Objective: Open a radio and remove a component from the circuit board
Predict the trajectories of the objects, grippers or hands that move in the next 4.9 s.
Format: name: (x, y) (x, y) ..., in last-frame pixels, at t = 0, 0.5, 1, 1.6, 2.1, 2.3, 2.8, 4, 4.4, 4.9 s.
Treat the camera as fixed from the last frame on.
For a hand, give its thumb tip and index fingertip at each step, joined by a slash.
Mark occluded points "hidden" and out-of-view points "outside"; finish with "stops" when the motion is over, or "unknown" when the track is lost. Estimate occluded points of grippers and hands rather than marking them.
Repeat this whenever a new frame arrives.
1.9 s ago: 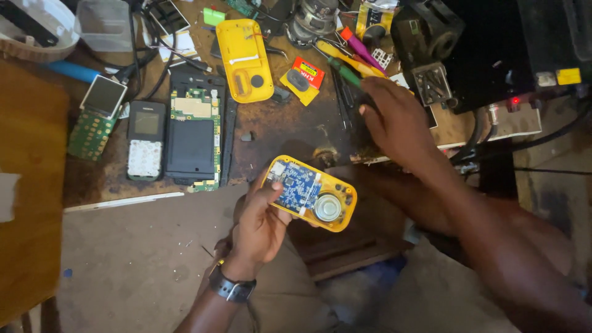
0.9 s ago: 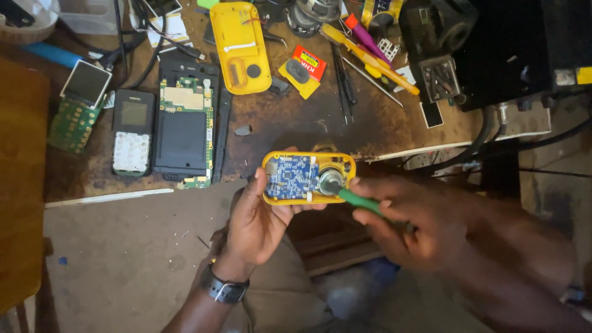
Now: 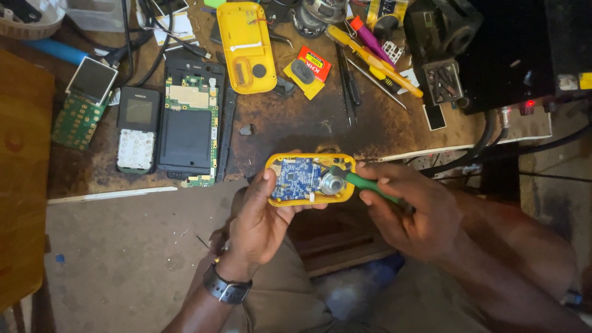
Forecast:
green-handled screwdriver: (367, 185) (367, 184) (355, 173) (355, 163) (354, 163) (350, 161) (339, 165) (347, 159) (353, 159) (351, 164)
left hand: (270, 173)/(300, 158) (274, 174)/(301, 152) (279, 171)/(302, 157) stops
right hand: (365, 199)/(380, 180) (366, 196)/(377, 181) (352, 175)/(352, 170) (349, 176)/(350, 153) (344, 167)/(357, 157) (349, 173)/(339, 147) (348, 173)/(344, 173) (329, 178)/(343, 143) (342, 165)/(357, 148) (347, 173)/(354, 156)

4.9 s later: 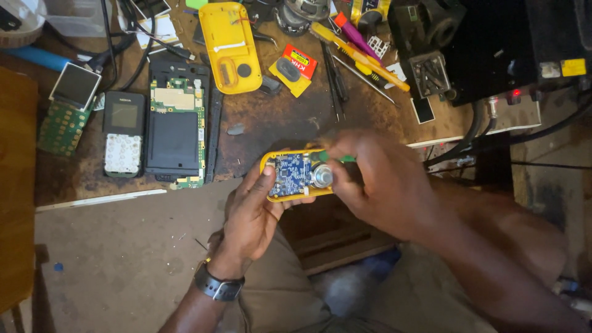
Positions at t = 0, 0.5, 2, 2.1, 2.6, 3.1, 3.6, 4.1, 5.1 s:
green-handled screwdriver: (337, 158) (338, 154) (312, 175) (313, 175) (308, 178) (309, 175) (305, 178) (300, 175) (305, 172)
left hand: (269, 168)/(290, 153) (269, 169)/(289, 152) (256, 165)/(291, 156) (256, 164)/(291, 157) (261, 167)/(294, 154) (259, 164)/(291, 153) (259, 164)/(290, 158) (259, 164)/(293, 151) (263, 161)/(294, 154)
right hand: (333, 168)/(339, 150) (324, 166)/(337, 145) (321, 190)/(319, 182) (322, 189)/(320, 181) (316, 185)/(323, 186) (323, 194)/(320, 189) (295, 204)/(316, 183) (314, 190)/(313, 183) (317, 193)/(317, 185)

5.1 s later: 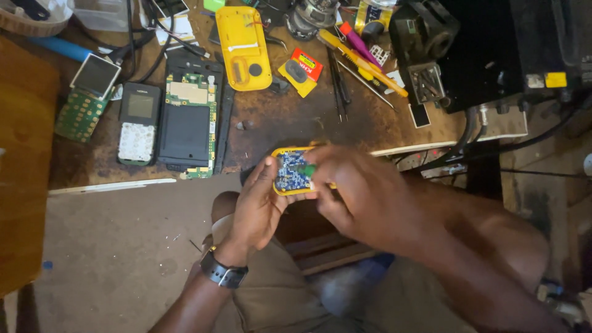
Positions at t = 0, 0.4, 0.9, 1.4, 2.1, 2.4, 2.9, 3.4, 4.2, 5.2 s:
yellow radio body with blue circuit board: (305, 169) (308, 170) (306, 171) (292, 173) (287, 176) (287, 175) (287, 176) (314, 173) (314, 171) (309, 168)
green-handled screwdriver: (310, 170) (323, 169) hidden hidden hidden hidden hidden hidden (363, 132) (349, 207)
left hand: (269, 159)/(298, 154) (275, 159)/(301, 153) (272, 162)/(300, 152) (279, 162)/(293, 167) (277, 165)/(291, 165) (273, 161)/(291, 161) (278, 163)/(292, 159) (277, 160)/(296, 156) (277, 159)/(299, 156) (268, 163)/(291, 149)
right hand: (321, 190)/(321, 183) (331, 183)/(332, 176) (320, 182)/(318, 170) (293, 181)/(298, 171) (289, 187)/(297, 172) (290, 186)/(296, 169) (284, 182)/(299, 175) (293, 106)/(293, 90) (343, 138)/(334, 135) (337, 217)/(342, 198)

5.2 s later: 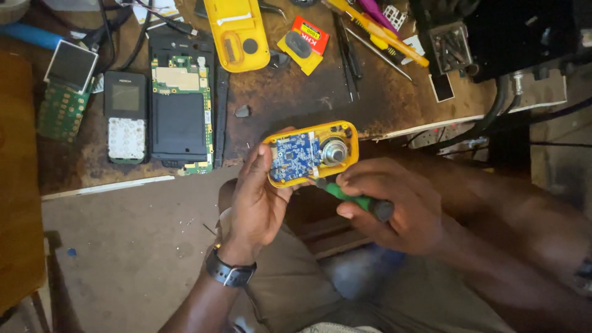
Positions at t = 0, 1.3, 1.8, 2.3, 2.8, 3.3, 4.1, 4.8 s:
green-handled screwdriver: (356, 199) (331, 184) (331, 183) (326, 190) (332, 179) (327, 181) (334, 187) (349, 185)
left hand: (265, 150)/(291, 132) (264, 153)/(279, 129) stops
right hand: (343, 210)/(349, 189) (338, 199)/(346, 187) (336, 195)/(342, 183) (335, 212)/(333, 207) (334, 193)/(343, 185) (335, 206)/(342, 195) (344, 205)/(343, 202) (357, 206)/(355, 199)

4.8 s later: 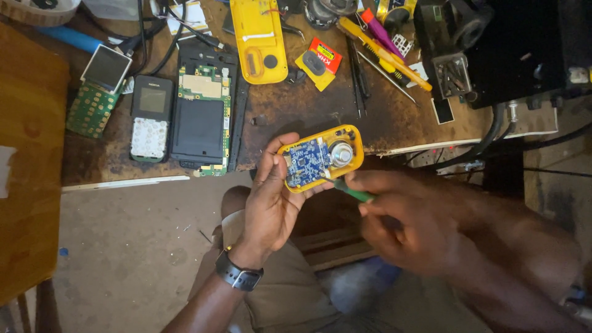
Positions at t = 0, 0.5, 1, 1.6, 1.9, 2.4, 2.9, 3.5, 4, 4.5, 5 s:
green-handled screwdriver: (359, 194) (381, 199) (408, 205) (366, 196) (366, 194) (371, 195) (379, 166) (380, 164) (381, 163) (399, 147) (379, 86)
right hand: (365, 214)/(365, 207) (333, 193)/(327, 180) (433, 211)/(439, 180) (369, 217)/(381, 193) (364, 216)/(379, 190) (373, 214)/(388, 192) (403, 157)/(406, 144) (407, 151)/(406, 140) (409, 149)/(410, 137) (429, 134)/(432, 123) (398, 79)/(412, 71)

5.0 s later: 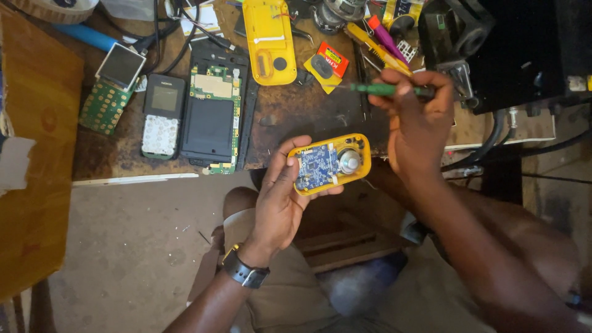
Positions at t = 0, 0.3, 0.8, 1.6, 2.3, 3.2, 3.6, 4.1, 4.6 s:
yellow radio body with blue circuit board: (329, 164) (327, 164) (327, 162) (327, 162) (326, 162) (320, 173) stops
green-handled screwdriver: (383, 90) (365, 85) (384, 122) (377, 157) (369, 159) (355, 177) (349, 181) (351, 179) (349, 185)
left hand: (294, 162)/(309, 143) (293, 161)/(309, 141) (288, 160)/(305, 139) (291, 162)/(308, 140) (294, 164)/(309, 143) (314, 168)/(313, 154) stops
right hand: (402, 83)/(416, 76) (378, 82)/(392, 76) (404, 111)/(417, 103) (385, 161)/(399, 151) (374, 160)/(383, 157) (358, 186)/(368, 178) (353, 199)/(359, 188) (353, 193)/(368, 187) (357, 201)/(359, 196)

